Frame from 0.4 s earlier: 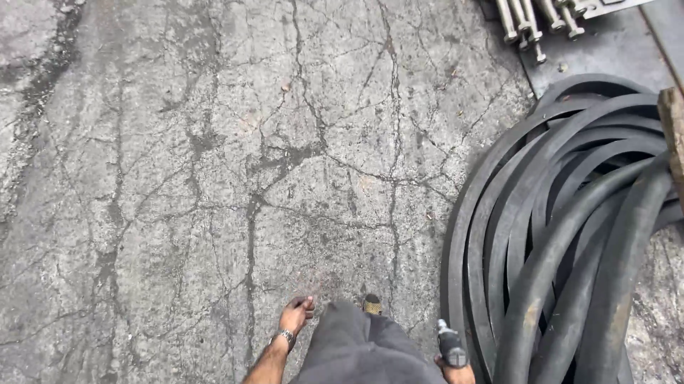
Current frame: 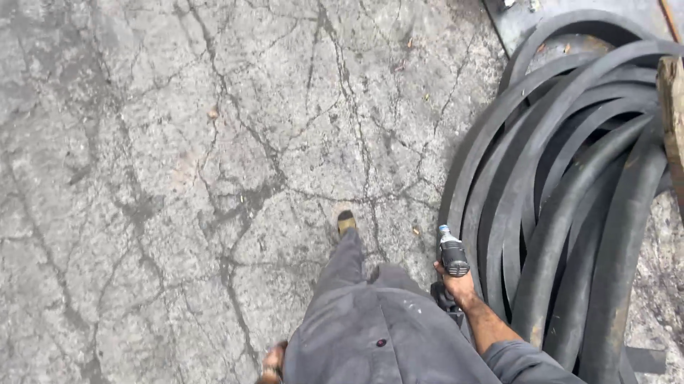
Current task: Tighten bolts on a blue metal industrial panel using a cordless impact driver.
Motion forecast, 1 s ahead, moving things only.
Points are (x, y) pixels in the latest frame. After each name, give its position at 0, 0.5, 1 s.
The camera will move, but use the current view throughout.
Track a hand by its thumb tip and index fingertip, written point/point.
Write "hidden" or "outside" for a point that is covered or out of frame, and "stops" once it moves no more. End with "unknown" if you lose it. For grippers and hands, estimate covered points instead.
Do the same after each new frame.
black cordless impact driver: (452, 259) (403, 89) outside
left hand: (283, 330)/(291, 329) (258, 10)/(258, 23) outside
right hand: (434, 261)/(442, 262) (394, 93)/(406, 96) outside

